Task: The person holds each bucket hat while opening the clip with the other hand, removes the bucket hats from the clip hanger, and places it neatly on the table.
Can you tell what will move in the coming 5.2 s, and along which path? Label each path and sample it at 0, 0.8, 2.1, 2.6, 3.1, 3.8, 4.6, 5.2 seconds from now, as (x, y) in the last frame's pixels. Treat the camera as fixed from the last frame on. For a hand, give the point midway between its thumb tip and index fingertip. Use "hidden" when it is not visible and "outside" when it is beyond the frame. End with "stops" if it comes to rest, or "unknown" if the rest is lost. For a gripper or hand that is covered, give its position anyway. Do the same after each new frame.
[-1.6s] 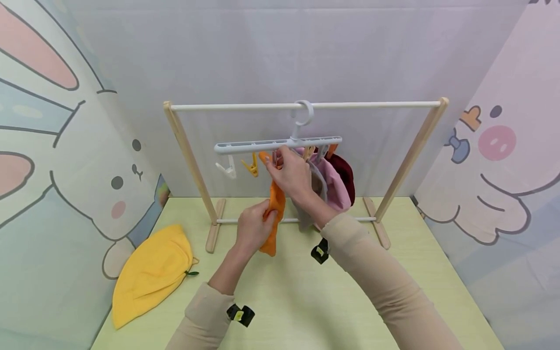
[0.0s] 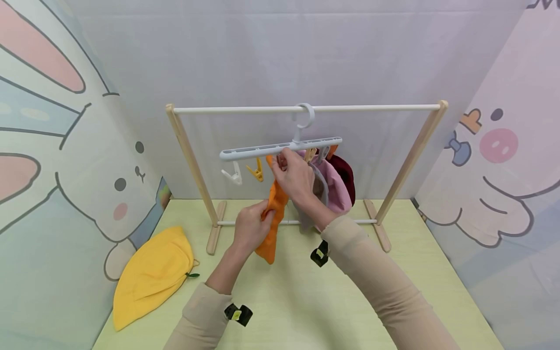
orange bucket hat: (274, 216) (272, 224) (255, 233) (243, 241) (232, 246) (222, 251) (211, 245) (217, 247)
left hand: (272, 213) (271, 215) (252, 225) (240, 230) (230, 236) (217, 232) (201, 228) (212, 231)

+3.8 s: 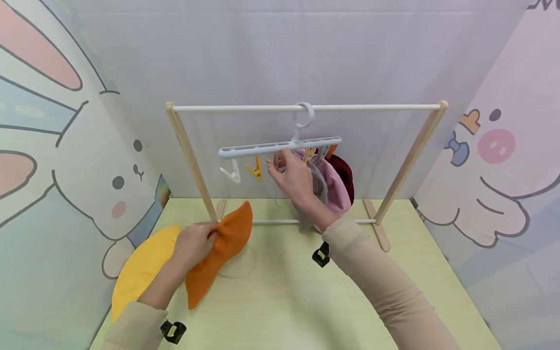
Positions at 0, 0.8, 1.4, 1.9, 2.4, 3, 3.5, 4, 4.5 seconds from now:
orange bucket hat: (220, 251) (209, 245) (216, 247) (239, 241) (223, 259) stops
left hand: (216, 232) (200, 227) (210, 231) (229, 246) (240, 264) (249, 280) (255, 283) (253, 283) (251, 281)

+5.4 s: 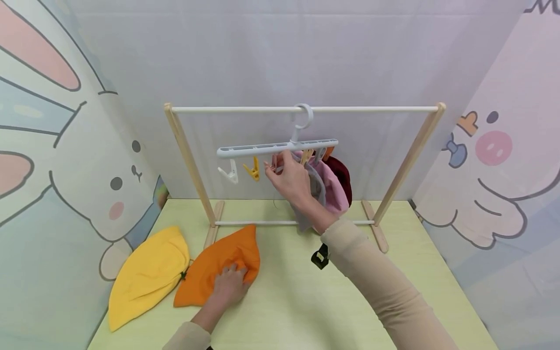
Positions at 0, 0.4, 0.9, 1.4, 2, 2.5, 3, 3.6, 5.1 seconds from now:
gray bucket hat: (314, 193) (314, 193) (314, 193) (314, 193) (314, 193) (314, 193) (314, 193) (314, 193) (301, 196)
left hand: (247, 281) (247, 281) (247, 281) (247, 283) (254, 277) (261, 257) (265, 239) (269, 224) (293, 205)
right hand: (270, 164) (269, 163) (269, 162) (270, 164) (280, 168) (294, 171) (305, 175) (314, 178) (323, 190)

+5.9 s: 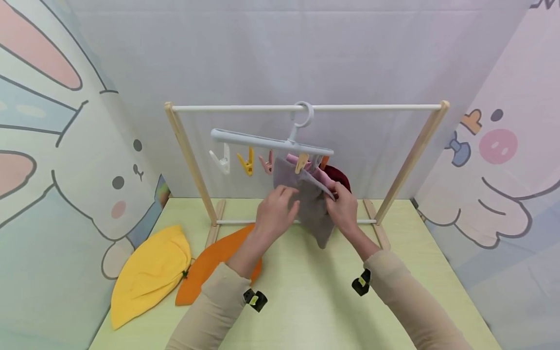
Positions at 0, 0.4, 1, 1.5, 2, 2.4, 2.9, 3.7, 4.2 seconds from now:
gray bucket hat: (309, 201) (309, 207) (306, 217) (305, 221) stops
left hand: (297, 199) (298, 194) (303, 181) (303, 173) (306, 170) (305, 168) stops
right hand: (329, 193) (328, 199) (321, 209) (319, 216) (314, 222) (312, 225) (309, 228) stops

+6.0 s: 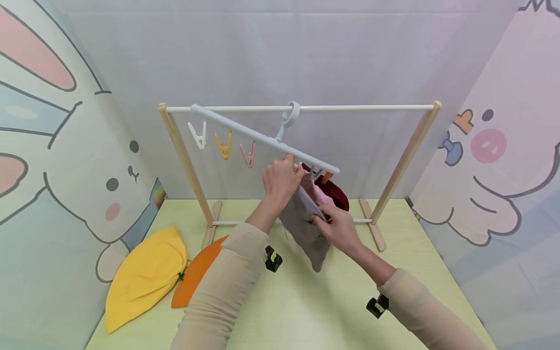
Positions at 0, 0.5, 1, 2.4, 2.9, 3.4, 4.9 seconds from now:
gray bucket hat: (304, 225) (301, 236) (298, 251) (290, 270) (293, 273) stops
right hand: (315, 219) (312, 222) (305, 233) (297, 248) (303, 249) (306, 250) (312, 245)

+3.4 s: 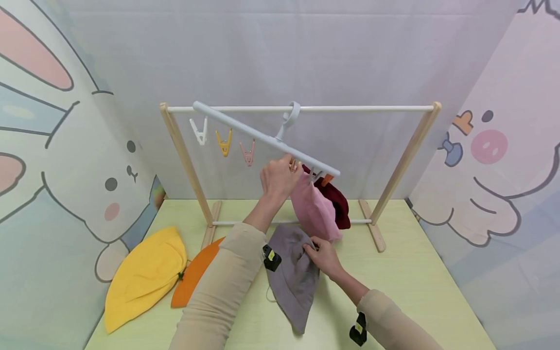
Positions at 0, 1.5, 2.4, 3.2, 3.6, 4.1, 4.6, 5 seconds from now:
right hand: (307, 251) (312, 246) (313, 249) (310, 247) (307, 244) (307, 238) (319, 223) (328, 215)

